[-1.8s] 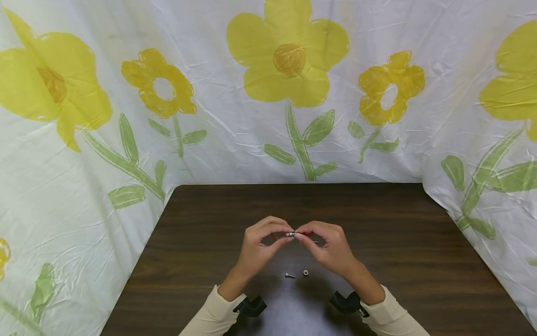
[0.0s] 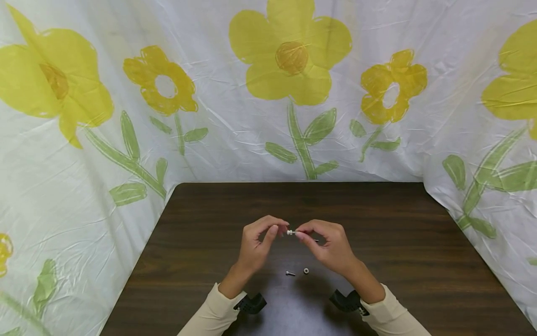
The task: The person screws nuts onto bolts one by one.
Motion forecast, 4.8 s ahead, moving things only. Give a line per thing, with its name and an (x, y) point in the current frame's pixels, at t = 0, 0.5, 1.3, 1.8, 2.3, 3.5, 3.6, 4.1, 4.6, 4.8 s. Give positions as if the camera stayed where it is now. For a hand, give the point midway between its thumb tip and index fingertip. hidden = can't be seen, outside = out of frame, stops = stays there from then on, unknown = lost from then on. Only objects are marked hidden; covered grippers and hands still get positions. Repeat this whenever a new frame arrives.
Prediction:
silver bolt: (293, 232) (293, 233) (293, 232) (286, 232) (276, 233) (265, 239) stops
silver hex nut: (290, 232) (290, 233) (291, 232) (284, 232) (273, 233) (263, 239) stops
left hand: (280, 227) (288, 235) (288, 232) (280, 233) (269, 234) (260, 238) (260, 239) stops
right hand: (293, 236) (293, 237) (293, 236) (286, 235) (275, 236) (264, 240) (263, 241) stops

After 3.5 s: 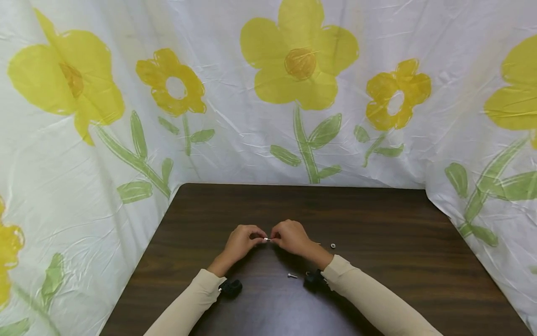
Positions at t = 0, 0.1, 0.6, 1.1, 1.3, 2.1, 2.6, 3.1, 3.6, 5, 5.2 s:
left hand: (263, 239) (263, 240) (261, 242) (261, 243) (261, 244) (262, 239) (270, 245) (280, 259) (285, 268) (286, 275) (286, 275)
right hand: (267, 241) (266, 242) (265, 243) (265, 245) (265, 245) (275, 244) (285, 247) (295, 257) (302, 270) (303, 277) (302, 277)

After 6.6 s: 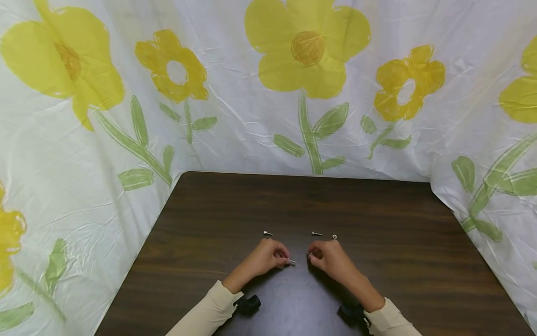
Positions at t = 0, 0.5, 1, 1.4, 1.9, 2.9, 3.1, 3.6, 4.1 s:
silver bolt: (291, 262) (292, 252) (298, 238) (300, 235) (301, 229) (302, 213) stops
silver hex nut: (310, 254) (307, 250) (305, 240) (304, 237) (304, 230) (307, 213) stops
left hand: (286, 262) (288, 252) (292, 237) (294, 234) (293, 229) (296, 214) stops
right hand: (305, 255) (302, 251) (300, 242) (298, 238) (300, 233) (304, 214) stops

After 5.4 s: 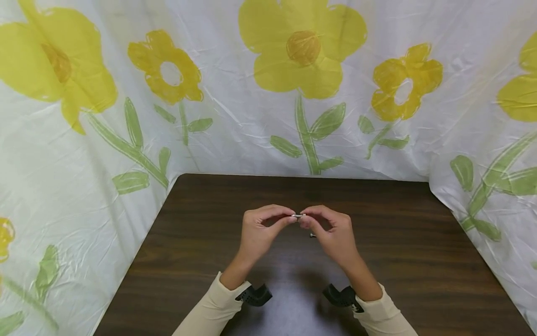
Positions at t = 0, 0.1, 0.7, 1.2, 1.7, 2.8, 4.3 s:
right hand: (299, 218) (299, 218) (309, 225) (303, 219) stops

